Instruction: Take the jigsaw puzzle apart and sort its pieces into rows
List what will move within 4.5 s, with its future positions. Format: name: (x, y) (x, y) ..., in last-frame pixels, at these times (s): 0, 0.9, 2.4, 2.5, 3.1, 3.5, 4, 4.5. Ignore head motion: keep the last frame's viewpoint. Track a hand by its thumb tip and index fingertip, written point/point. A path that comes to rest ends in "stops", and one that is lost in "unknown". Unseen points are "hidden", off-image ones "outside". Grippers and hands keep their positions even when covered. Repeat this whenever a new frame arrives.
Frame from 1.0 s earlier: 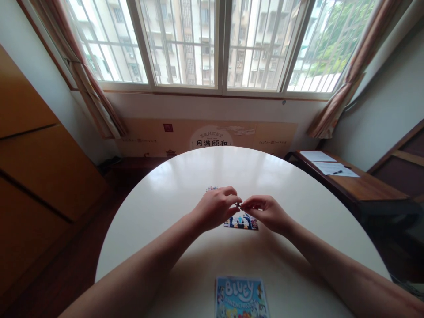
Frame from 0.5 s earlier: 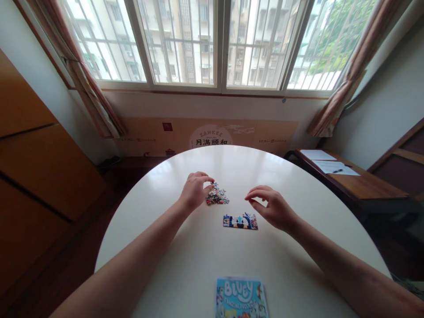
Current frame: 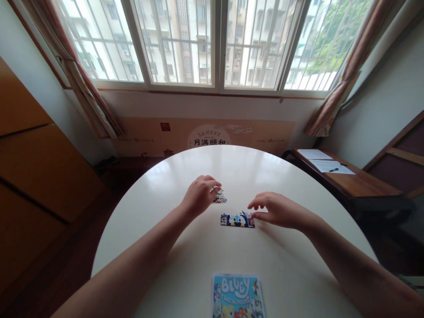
small dark jigsaw piece: hidden hidden (238, 208) (238, 208) (236, 202) (230, 195) (211, 190) hidden
small jigsaw piece: hidden hidden (241, 208) (242, 208) (240, 203) (243, 199) (243, 200) (241, 203)
left hand: (218, 189)/(222, 189) (232, 223)/(230, 220) (236, 209)/(237, 211) (235, 209)/(236, 211) (233, 203)/(233, 207) (228, 195)/(227, 199) (210, 192)/(209, 198) (232, 202)/(234, 196)
right hand: (254, 216)/(249, 213) (249, 220)/(246, 215) (241, 210)/(243, 212) (241, 211)/(243, 212) (242, 207)/(240, 201) (247, 202)/(242, 197) stops

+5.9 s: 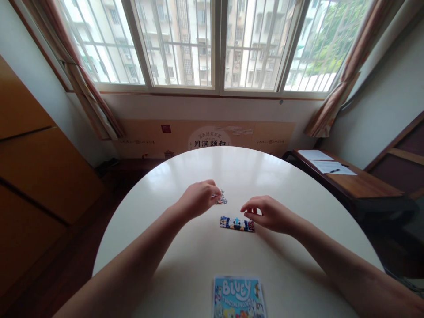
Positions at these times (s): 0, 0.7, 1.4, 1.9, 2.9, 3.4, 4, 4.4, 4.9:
small dark jigsaw piece: hidden hidden hidden (227, 221) (209, 187) hidden hidden hidden hidden
small colorful jigsaw piece: hidden hidden hidden hidden (225, 225) (227, 220) (230, 217) (215, 196) hidden
left hand: (218, 198)/(220, 200) (222, 221)/(225, 222) (223, 223)/(224, 219) (223, 222)/(225, 220) (210, 186)/(208, 185) (220, 197)/(220, 199) (227, 219)/(229, 219) (218, 198)/(215, 201) (219, 192)/(220, 193)
right hand: (247, 215)/(241, 216) (240, 232)/(232, 231) (239, 232)/(233, 232) (239, 232)/(232, 232) (239, 229)/(232, 232) (241, 224)/(233, 226) stops

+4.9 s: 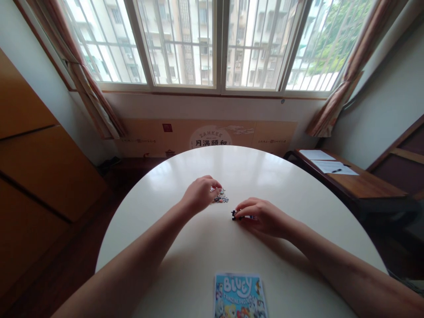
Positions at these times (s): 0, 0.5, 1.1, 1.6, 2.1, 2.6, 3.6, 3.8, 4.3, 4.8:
assembled jigsaw puzzle section: (242, 216) (244, 214) (251, 219) stops
left hand: (220, 190)/(222, 191) (233, 211)/(233, 214) (233, 202)/(233, 204) (237, 202)/(236, 205) (237, 202)/(236, 206) (238, 202)/(235, 206) (237, 202)/(236, 203) (236, 203)/(237, 203) (236, 203)/(234, 206) (234, 206)/(233, 209)
right hand: (242, 220)/(234, 222) (242, 219)/(237, 214) (242, 209)/(242, 210) (241, 207)/(241, 210) (242, 208)/(241, 210) (242, 208)/(243, 212) (242, 211)/(239, 211) (242, 210)/(239, 212) (241, 210)/(242, 214) (242, 211)/(242, 216)

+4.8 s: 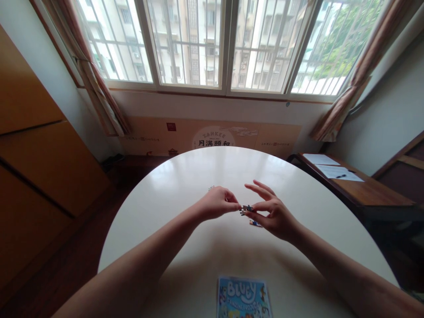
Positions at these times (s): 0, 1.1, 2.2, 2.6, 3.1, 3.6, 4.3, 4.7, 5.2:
small colorful jigsaw piece: (242, 208) (217, 189) hidden hidden hidden hidden hidden hidden hidden
small blue jigsaw piece: (243, 213) (246, 207) (245, 202) (243, 202) (215, 190) hidden hidden hidden hidden
dark blue jigsaw piece: (250, 208) (254, 201) (253, 196) (252, 198) (253, 197) (253, 196) (252, 197) (249, 204) (247, 207)
left hand: (240, 208)/(238, 211) (217, 190)/(213, 195) (245, 206)/(245, 199) (243, 208)/(244, 202) (215, 193)/(218, 190) (213, 194)/(217, 191) (217, 186)/(220, 179) (240, 207)/(251, 200) (243, 210)/(247, 206)
right hand: (248, 214)/(248, 218) (251, 207)/(251, 210) (250, 201)/(252, 213) (251, 201)/(251, 213) (252, 201)/(252, 211) (252, 200)/(253, 210) (252, 201)/(253, 211) (248, 210)/(254, 220) (248, 213)/(249, 219)

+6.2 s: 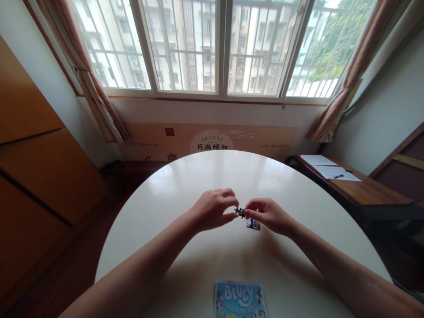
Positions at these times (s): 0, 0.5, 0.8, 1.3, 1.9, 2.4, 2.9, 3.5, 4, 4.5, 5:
assembled jigsaw puzzle section: (253, 224) (253, 224) (253, 224) (253, 224) (253, 224) (253, 224) (255, 223) (248, 219) (241, 210) (243, 215) (243, 213)
dark blue jigsaw piece: (238, 211) (216, 190) hidden hidden hidden hidden hidden hidden hidden hidden hidden
black jigsaw piece: (242, 213) (244, 210) (244, 210) (244, 207) (235, 198) hidden hidden hidden hidden hidden hidden
left hand: (235, 215)/(236, 209) (214, 192)/(215, 189) (211, 194)/(216, 189) (240, 213)/(242, 203) (233, 203)/(236, 196) (218, 198)/(223, 189) (244, 219)/(243, 222) (240, 210)/(236, 214) (235, 209)/(236, 209) (234, 212)/(237, 215) (235, 212)/(236, 216)
right hand: (243, 213)/(244, 216) (246, 209)/(246, 213) (246, 209)/(246, 213) (247, 206)/(246, 210) (247, 205)/(244, 209) (258, 219)/(253, 217) (259, 230)/(250, 225) (249, 226)/(242, 218) (240, 216)/(239, 208) (242, 222)/(236, 202) (243, 218)/(237, 200)

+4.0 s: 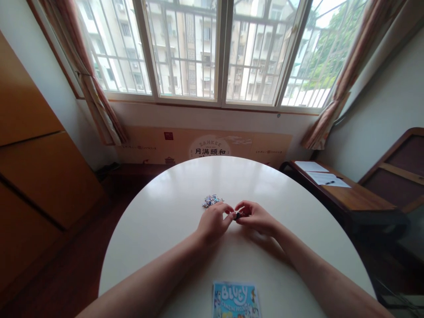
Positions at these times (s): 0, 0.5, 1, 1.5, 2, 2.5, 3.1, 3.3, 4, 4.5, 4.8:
small blue and white jigsaw piece: hidden hidden hidden (235, 218) (234, 216) (234, 215) (234, 219) (234, 220) (210, 198) hidden hidden
left hand: (233, 214)/(234, 215) (232, 218)/(234, 220) (232, 218)/(233, 221) (232, 217)/(229, 220) (233, 216)/(226, 219) (233, 214)/(225, 217) (235, 215)/(231, 220) (235, 219)/(231, 221) (210, 200)/(210, 198) (204, 210)/(202, 208) (203, 208)/(200, 207)
right hand: (237, 221)/(236, 213) (239, 227)/(233, 208) (240, 223)/(235, 206) (238, 222)/(234, 205) (237, 222)/(233, 205) (236, 221)/(233, 202) (236, 222)/(233, 204) (236, 223)/(232, 204) (239, 217)/(237, 202) stops

